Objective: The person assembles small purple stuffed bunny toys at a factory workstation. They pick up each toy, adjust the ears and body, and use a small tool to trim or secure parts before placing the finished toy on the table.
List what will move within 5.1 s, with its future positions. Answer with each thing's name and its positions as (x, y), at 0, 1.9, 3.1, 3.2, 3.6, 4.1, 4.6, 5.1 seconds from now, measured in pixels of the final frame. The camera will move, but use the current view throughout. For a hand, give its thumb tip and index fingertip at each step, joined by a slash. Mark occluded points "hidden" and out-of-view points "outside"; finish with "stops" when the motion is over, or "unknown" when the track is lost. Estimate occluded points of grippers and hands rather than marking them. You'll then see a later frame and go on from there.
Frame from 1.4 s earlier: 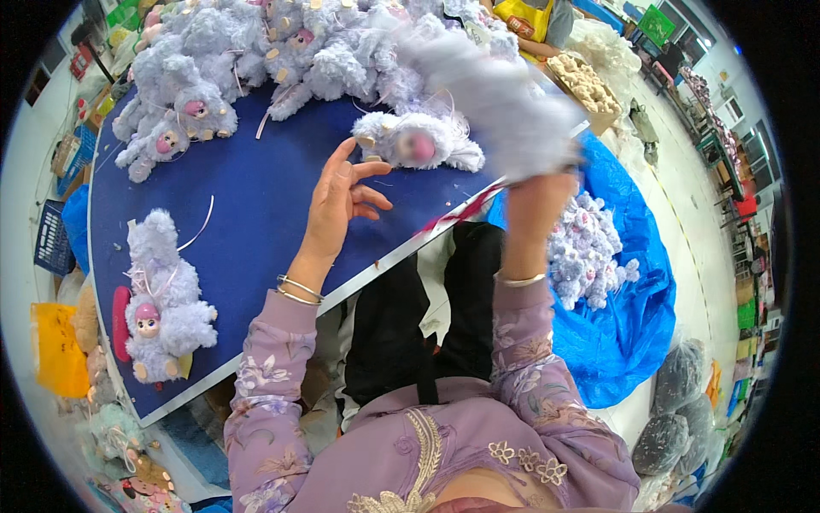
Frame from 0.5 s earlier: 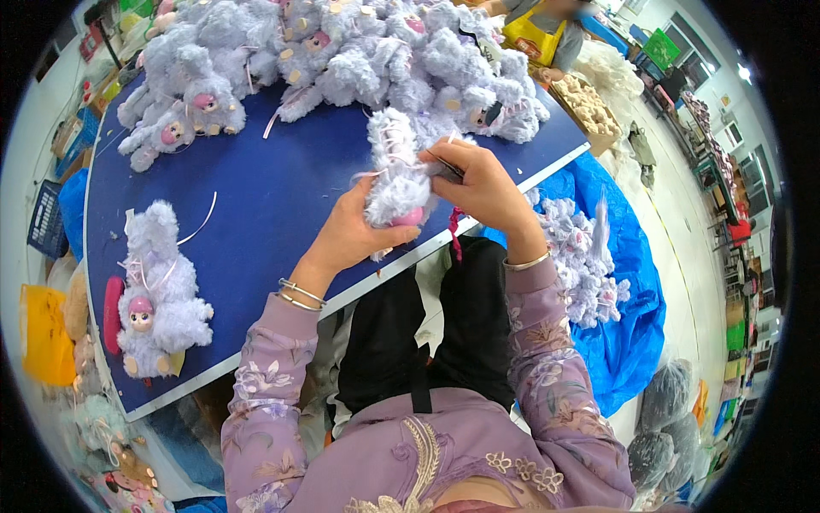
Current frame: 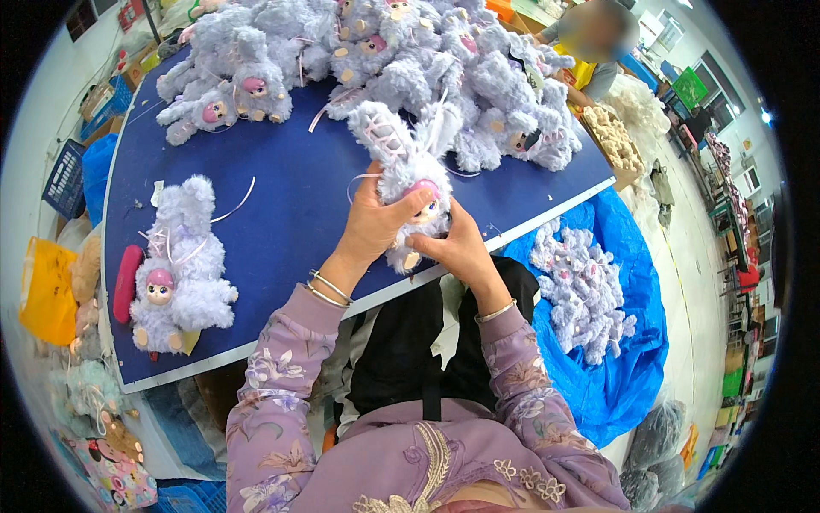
purple plush bunny: (418, 192) (429, 203) (451, 193) (448, 192) (436, 186) (449, 193) (450, 210) (454, 217)
thread snips with pink cord: hidden hidden hidden hidden hidden (511, 167) (474, 151) (465, 148)
left hand: (431, 193)/(417, 161) (508, 286)/(531, 273) (406, 176)/(416, 158) (406, 177)/(414, 158) (445, 192)/(426, 154) (453, 216)/(437, 165) (451, 228)/(446, 203) (449, 217)/(447, 202)
right hand: (411, 241)/(422, 199) (435, 267)/(435, 236) (447, 231)/(449, 212) (446, 230)/(447, 212) (433, 234)/(435, 216) (490, 156)/(484, 170) (450, 158)/(459, 161) (443, 149)/(443, 157)

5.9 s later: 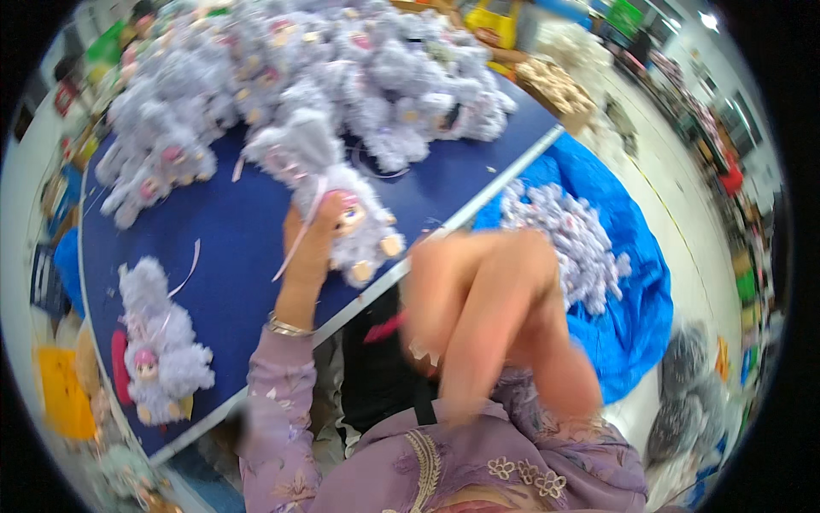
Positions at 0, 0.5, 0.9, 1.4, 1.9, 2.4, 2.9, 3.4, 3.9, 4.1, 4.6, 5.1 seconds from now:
purple plush bunny: (338, 203) (332, 200) (331, 200) (332, 199) (330, 201) (325, 201) (331, 201) (336, 200) (360, 168) (364, 159) (387, 160) (628, 238)
thread snips with pink cord: hidden hidden (515, 186) (514, 184) (604, 278) (584, 183) (489, 154) (411, 223) (421, 194) (430, 184) (450, 190) (426, 145)
left hand: (341, 199)/(337, 184) (330, 197)/(324, 177) (332, 197)/(330, 181) (333, 196)/(331, 181) (330, 197)/(328, 181) (325, 201)/(321, 183) (334, 197)/(335, 190) (322, 190)/(334, 179) (346, 196)/(351, 172) (359, 201)/(355, 194) (348, 204)/(355, 208) (326, 192)/(341, 199)
right hand: (510, 298)/(475, 325) (599, 334)/(533, 365) (498, 168)/(459, 147) (496, 167)/(460, 138) (574, 281)/(529, 291) (528, 149)/(481, 163) (464, 132)/(433, 123) (388, 225)/(390, 211) (387, 199)/(389, 195) (395, 189)/(396, 187) (428, 188)/(430, 177) (413, 148)/(422, 136)

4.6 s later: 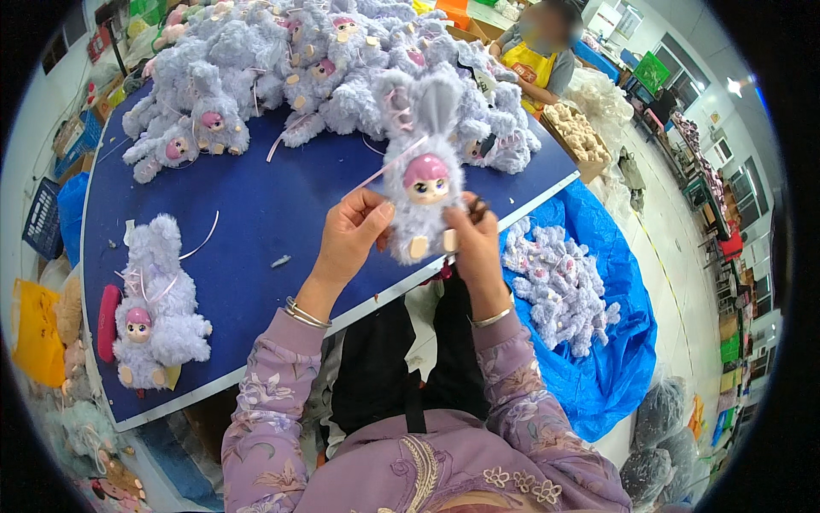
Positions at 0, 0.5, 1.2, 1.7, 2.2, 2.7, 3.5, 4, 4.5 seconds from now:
purple plush bunny: (424, 173) (625, 281) hidden hidden hidden hidden hidden hidden hidden
purple plush bunny: (435, 144) (435, 144) (421, 171) (410, 214) (408, 194) (406, 201) (415, 244) (400, 241) (396, 212)
thread snips with pink cord: (477, 212) (455, 167) (494, 146) (468, 184) (451, 225) (444, 233) (452, 256) (438, 250) hidden
left hand: (385, 206)/(388, 211) (363, 191)/(375, 200) (394, 213)/(357, 160) (395, 211)/(385, 182) (395, 218)/(401, 207) (393, 230)/(403, 210) (389, 216)/(385, 205) (348, 180)/(354, 188) (405, 229)/(405, 205)
right hand: (457, 206)/(460, 197) (442, 168)/(452, 158) (460, 149)/(452, 150) (447, 181)/(438, 178) (417, 224)/(431, 223) (416, 231)/(415, 221) (418, 277)/(419, 242) (402, 267)/(409, 240) (423, 221)/(428, 190)

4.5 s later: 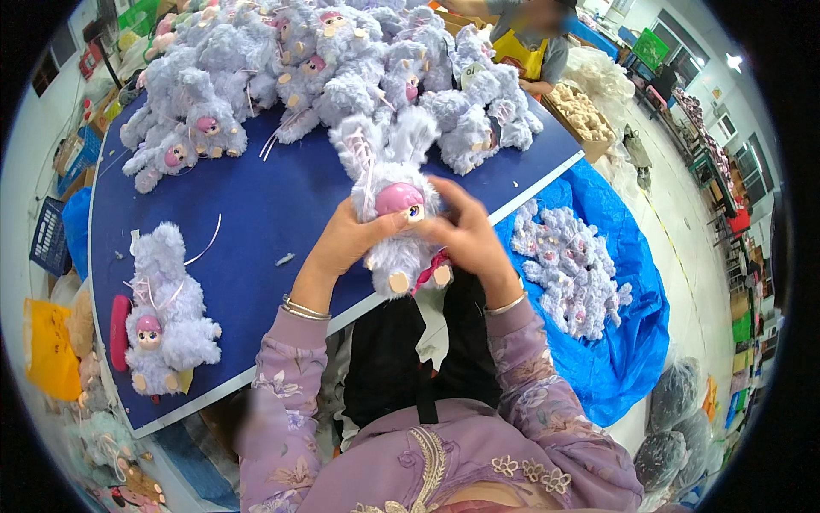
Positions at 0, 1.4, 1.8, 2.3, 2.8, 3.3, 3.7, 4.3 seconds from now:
purple plush bunny: (397, 203) (392, 194) (408, 181) (522, 118) (606, 231) hidden hidden hidden
purple plush bunny: (468, 128) (468, 128) (468, 128) (467, 129) (467, 131) (430, 195) (426, 200) (344, 169)
thread snips with pink cord: hidden (442, 211) (455, 207) (581, 178) (479, 141) (409, 222) hidden hidden
left hand: (407, 219)/(407, 195) (386, 193)/(392, 182) (397, 214)/(405, 195) (381, 195)/(391, 177) (389, 203)/(401, 193) (385, 195)/(381, 181) (389, 206)/(401, 203) (343, 210)/(354, 179)
right hand: (424, 211)/(429, 179) (418, 213)/(419, 213) (433, 212)/(426, 202) (544, 164)/(541, 150) (455, 143)/(469, 135) (401, 221)/(402, 201) (395, 254)/(388, 234) (434, 221)/(429, 219)

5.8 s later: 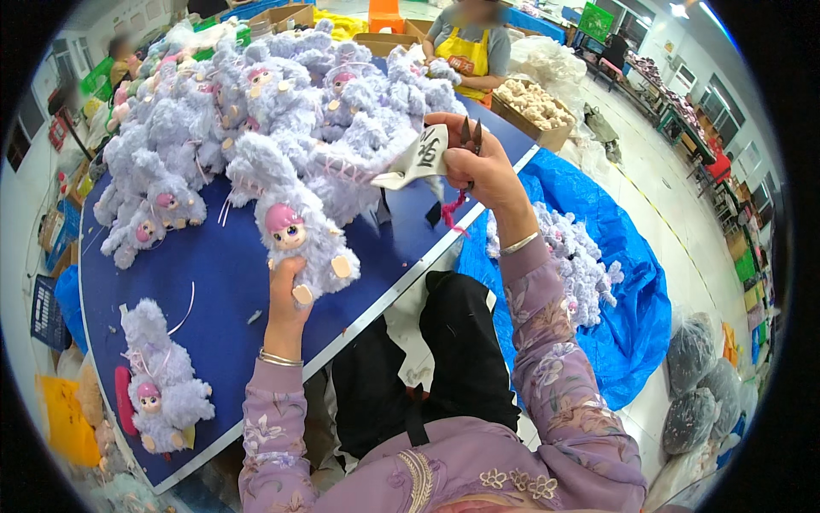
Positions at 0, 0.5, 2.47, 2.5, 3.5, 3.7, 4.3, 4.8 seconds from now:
purple plush bunny: (290, 224) (287, 224) (329, 208) (328, 208) (343, 224) (353, 224) (365, 224) (368, 235)
purple plush bunny: (346, 183) (392, 197) stops
thread snips with pink cord: (470, 140) (507, 132) (386, 226) (406, 231) (387, 188) (390, 174) (396, 158) (403, 143)
white tag with black strap: (418, 158) (447, 140) (471, 168) stops
left hand: (298, 261)/(304, 239) (296, 262)/(303, 235) (325, 251)/(329, 233) (329, 250)/(332, 233) (330, 249)/(319, 216) (330, 253)/(322, 217) (341, 254)/(325, 219) (350, 267)/(362, 253)
right hand: (447, 155)/(430, 126) (487, 136)/(472, 121) (390, 226)/(385, 215) (380, 232)/(377, 218) (350, 190)/(352, 187) (353, 174)/(348, 173) (388, 142)/(394, 137) (364, 149)/(364, 164)

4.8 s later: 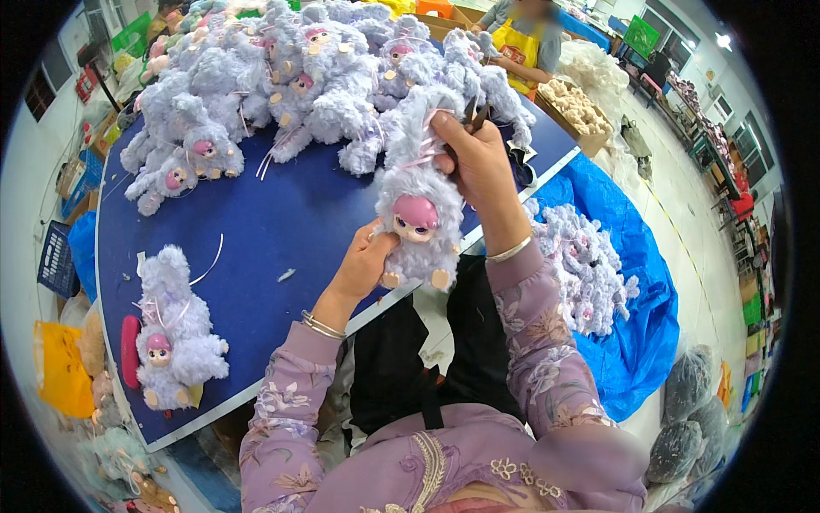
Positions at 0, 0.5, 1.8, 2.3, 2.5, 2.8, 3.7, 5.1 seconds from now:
purple plush bunny: (419, 205) (391, 186) (369, 185) (399, 206) (400, 202) (401, 195) (600, 166) hidden
purple plush bunny: (457, 170) (457, 170) (457, 170) (457, 170) (457, 170) (457, 170) (416, 206) (404, 229)
thread snips with pink cord: (473, 119) (444, 149) (427, 196) (435, 188) (436, 184) (436, 180) (437, 163) (428, 157)
left hand: (397, 235)/(410, 222) (401, 226)/(402, 213) (369, 227)/(376, 224) (397, 234)/(391, 209) (393, 227)/(385, 203) (390, 222)/(383, 204) (416, 244)/(388, 192) (420, 257)/(411, 219)
right hand: (434, 118)/(430, 133) (449, 129)/(436, 131) (402, 193)/(401, 199) (396, 221)/(406, 195) (393, 216)/(415, 195) (398, 220)/(409, 194) (410, 183)/(413, 183) (401, 171)/(407, 182)

